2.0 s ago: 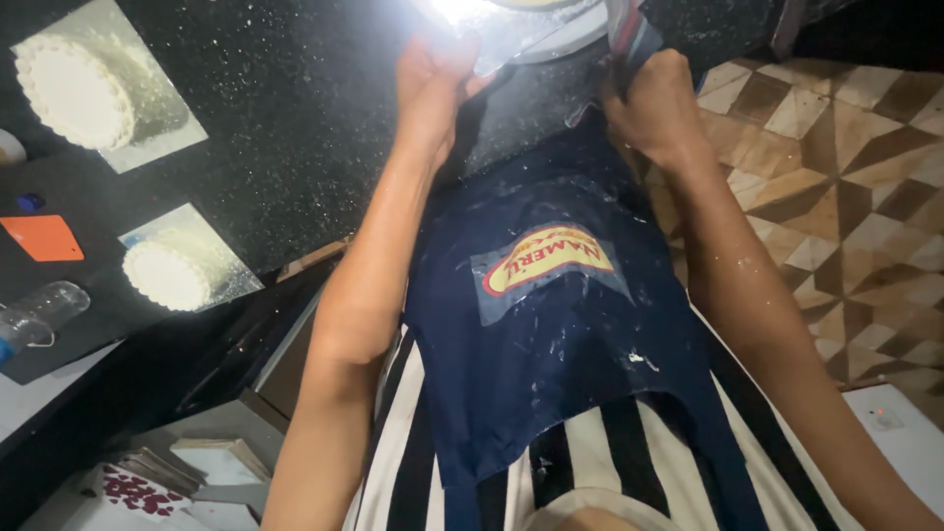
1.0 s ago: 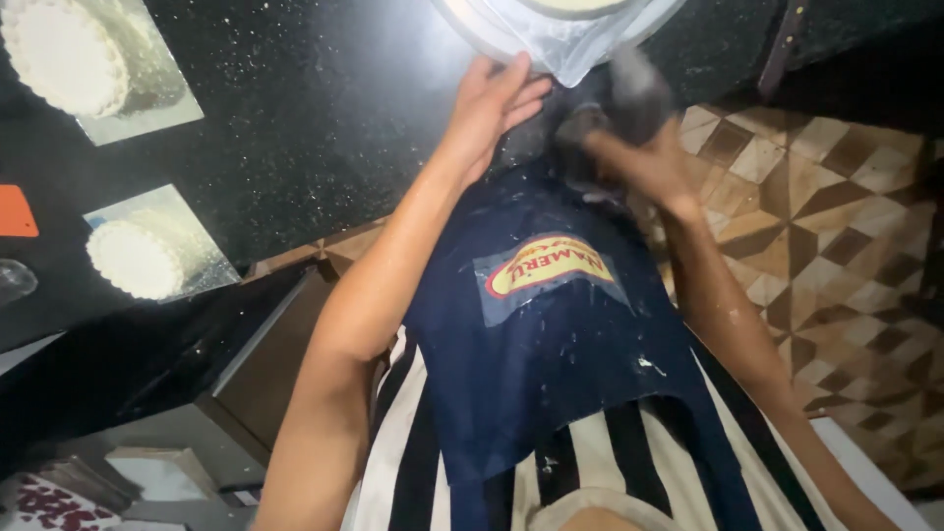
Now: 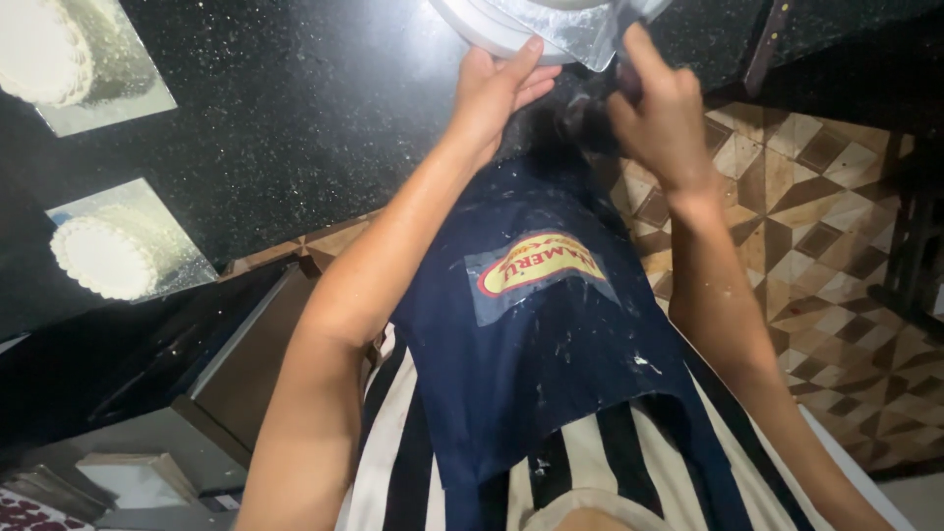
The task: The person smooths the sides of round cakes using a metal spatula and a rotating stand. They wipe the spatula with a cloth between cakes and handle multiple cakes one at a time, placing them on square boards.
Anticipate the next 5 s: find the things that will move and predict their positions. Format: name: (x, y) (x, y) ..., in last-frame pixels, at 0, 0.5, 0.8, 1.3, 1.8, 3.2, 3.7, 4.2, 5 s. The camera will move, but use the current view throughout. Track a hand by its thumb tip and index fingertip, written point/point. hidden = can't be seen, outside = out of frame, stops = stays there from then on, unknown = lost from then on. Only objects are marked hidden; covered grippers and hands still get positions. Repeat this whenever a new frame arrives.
round metal cake turntable: (538, 22) (549, 14) (563, 19) (562, 20) (571, 8) (558, 21) (560, 25) (575, 23) (548, 15)
large smooth cake on square board: (563, 6) outside outside outside outside outside (537, 8) (517, 19) (547, 3)
dark patterned cloth: (608, 96) (641, 63) (628, 87) (589, 53) (544, 68) (619, 76) (593, 53) (551, 64) (586, 60)
left hand: (536, 41)/(536, 32) (521, 55)/(522, 44) (443, 18)/outside (462, 22)/outside (514, 50)/(525, 46) (444, 10)/outside (451, 10)/outside (483, 32)/(510, 22) (532, 11)/(535, 5)
right hand: (617, 88)/(623, 25) (635, 80)/(668, 16) (651, 67)/outside (590, 89)/(587, 27) (553, 113)/(543, 39) (631, 64)/outside (586, 88)/(592, 23) (551, 101)/(550, 24) (581, 111)/(597, 19)

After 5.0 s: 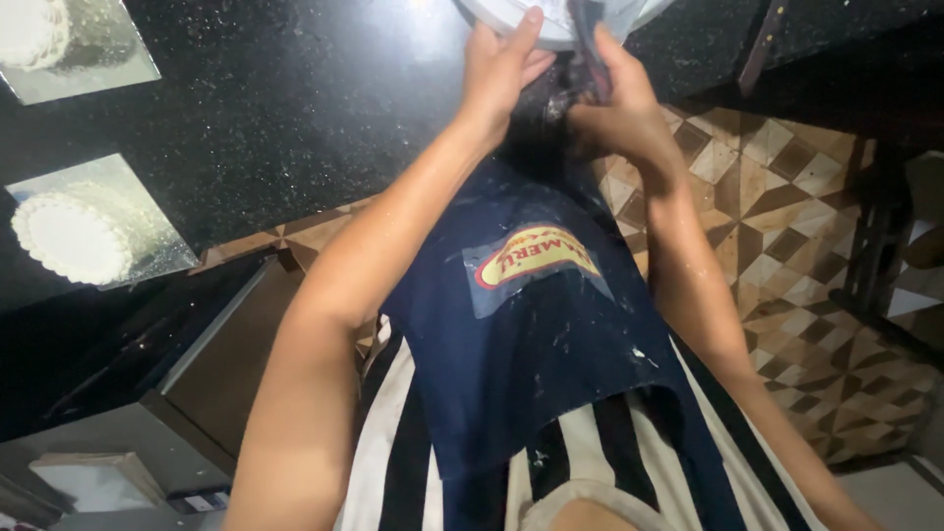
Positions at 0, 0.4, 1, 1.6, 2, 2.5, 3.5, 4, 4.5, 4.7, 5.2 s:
round metal cake turntable: (553, 18) (570, 22) (558, 28) (572, 12) (580, 17) (567, 12) outside stops
large smooth cake on square board: (553, 6) outside (567, 1) outside (585, 1) outside outside outside outside outside outside
dark patterned cloth: (583, 66) (633, 72) (597, 69) (547, 100) (616, 107) (607, 78) (472, 150) (452, 127) stops
left hand: (534, 14)/(534, 9) (457, 22)/(487, 8) (464, 23)/outside (504, 46)/(533, 36) (502, 28)/(522, 18) (536, 30)/(546, 22) (451, 132)/(439, 102) outside (496, 17)/outside (495, 25)/outside (382, 25)/outside
right hand: (576, 115)/(595, 28) (608, 99)/(635, 20) (580, 103)/(584, 21) (536, 141)/(525, 84) (618, 112)/(633, 52) (602, 97)/(607, 13) (523, 159)/(532, 145) (674, 61)/(671, 68) (750, 1)/(746, 18) (752, 48)/(750, 53) outside

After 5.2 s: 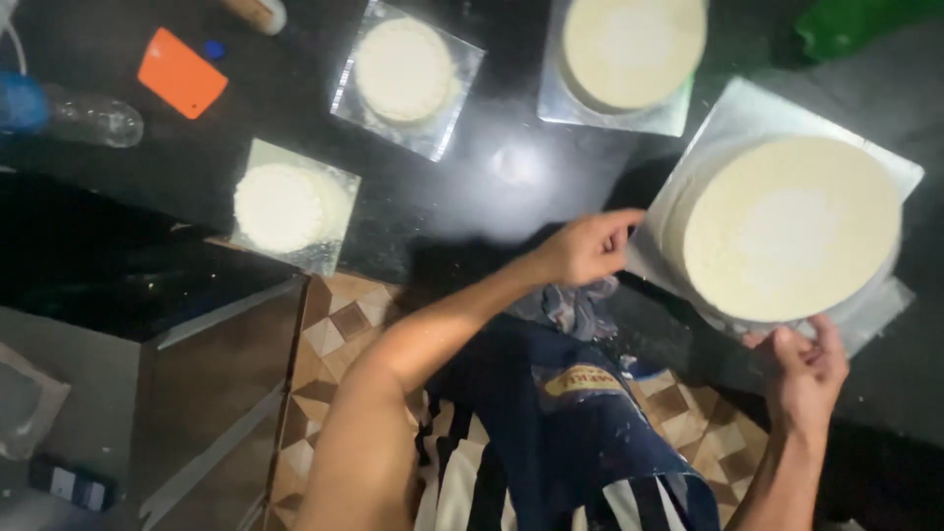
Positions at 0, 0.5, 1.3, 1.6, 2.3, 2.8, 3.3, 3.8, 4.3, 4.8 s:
large smooth cake on square board: (789, 226) outside hidden hidden outside stops
dark patterned cloth: (569, 307) (569, 307) (569, 307) (569, 307) (569, 307) (569, 307) (569, 307) (579, 302) (600, 301) (602, 372)
medium white cake with scalloped edge: (404, 69) (404, 69) (404, 69) (458, 74) (535, 280) (776, 324) (773, 335) stops
square silver cake board: (407, 81) (407, 81) (407, 81) (462, 82) (533, 271) (740, 321) (728, 334) stops
broad knife with wooden handle: (873, 317) (873, 317) (873, 317) (873, 317) (873, 317) (785, 389) (741, 430) (563, 326) (635, 422) (787, 460)
left hand: (622, 259)/(643, 218) outside (374, 52)/(385, 43) (405, 115)/(396, 100) (454, 319)/(453, 277) (628, 319)/(641, 287) (639, 335)/(649, 300) (592, 348)/(601, 308) (610, 314)/(616, 272) (638, 309)/(627, 253)
right hand: (778, 331)/(797, 307) outside (556, 116)/(549, 110) (512, 162)/(509, 149) (629, 361)/(638, 340) (739, 420)/(768, 413) (692, 461)/(688, 457) (566, 373)/(562, 373) (638, 474)/(630, 457) (729, 479)/(722, 460)

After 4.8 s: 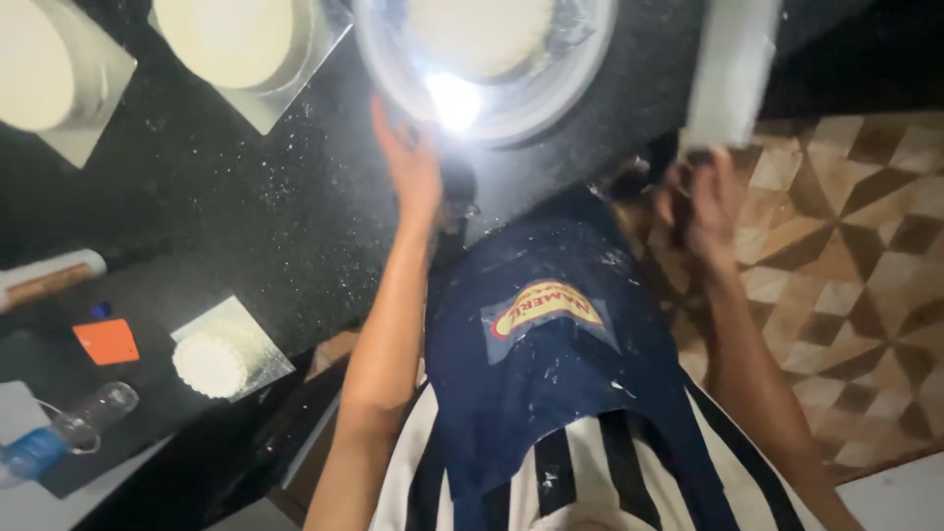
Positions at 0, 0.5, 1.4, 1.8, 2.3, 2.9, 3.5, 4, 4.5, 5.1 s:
round metal cake turntable: (484, 44) (500, 52) (491, 77) (491, 83) (486, 86) (487, 89) (483, 89) (484, 91) (478, 92) (476, 95)
broad knife with wooden handle: (730, 86) (581, 65) (583, 74) hidden hidden hidden hidden hidden hidden hidden
left hand: (432, 126)/(376, 96) (404, 119)/(397, 104) (452, 130)/(452, 136) (453, 127)/(459, 131) (454, 129)/(455, 124) (452, 123)/(456, 127) (446, 124)/(459, 129) (458, 123)/(466, 130) (452, 117)/(455, 127) (467, 119)/(470, 131)
right hand: (701, 165)/(694, 149) (579, 121)/(585, 90) (580, 111)/(587, 77) (583, 108)/(591, 71) (583, 105)/(591, 69) (585, 106)/(592, 70) (585, 103)/(589, 68) (582, 104)/(585, 69) (583, 105)/(586, 73) (578, 108)/(578, 80)

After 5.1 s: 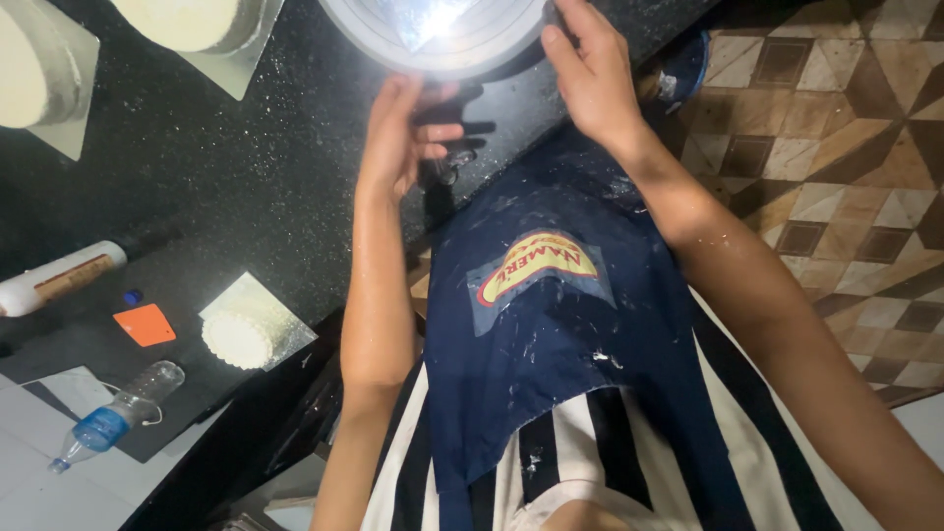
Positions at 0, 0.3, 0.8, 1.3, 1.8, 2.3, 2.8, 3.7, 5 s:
round metal cake turntable: (437, 30) (438, 27) (438, 28) (438, 31) (436, 33) (438, 35) outside stops
dark patterned cloth: (445, 165) (445, 165) (445, 165) (445, 165) (445, 165) (445, 165) (445, 165) (445, 165) (372, 163)
left hand: (416, 69)/(429, 80) (408, 70)/(419, 77) (406, 70)/(414, 79) (412, 73)/(427, 74) (417, 72)/(428, 83) (415, 72)/(418, 83) (404, 82)/(410, 71) (446, 169)/(449, 165) (409, 160)/(372, 117)
right hand: (547, 33)/outside (552, 31)/outside (550, 35)/outside (557, 28)/(554, 13) (556, 30)/(556, 28) (559, 28)/(561, 25) (576, 17)/outside outside outside

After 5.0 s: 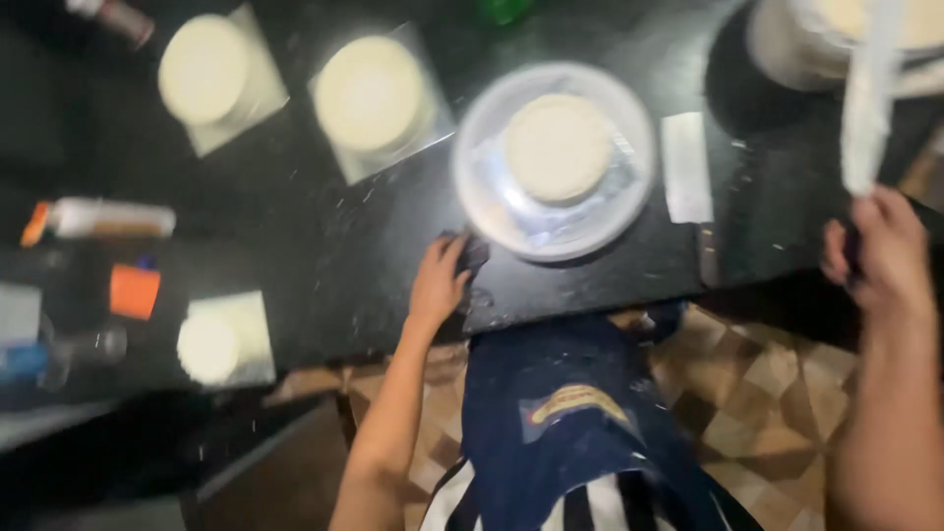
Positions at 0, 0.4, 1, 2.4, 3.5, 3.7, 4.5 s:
round metal cake turntable: (555, 162) (555, 162) (555, 162) (584, 155) (622, 154) (640, 154) (723, 142)
dark patterned cloth: (469, 263) (448, 280) (406, 308) (464, 269) stops
medium white cake with scalloped edge: (556, 148) (556, 148) (556, 148) (556, 148) (602, 133) (609, 127) hidden
long metal icing spatula: (870, 111) (858, 362) (400, 301) (664, 234) (653, 195) (651, 201) (550, 140)
left hand: (466, 274)/(460, 234) (457, 266)/(449, 257) (440, 307)/(434, 297) (562, 222)/(515, 204) (596, 212)/(538, 188) (617, 218)/(564, 195) (483, 249)/(461, 228)
right hand: (859, 202)/(847, 196) (839, 322)/(824, 325) (463, 327)/(466, 325) (697, 294)/(697, 258) (665, 232)/(682, 227) (663, 240)/(680, 234) (554, 170)/(566, 167)

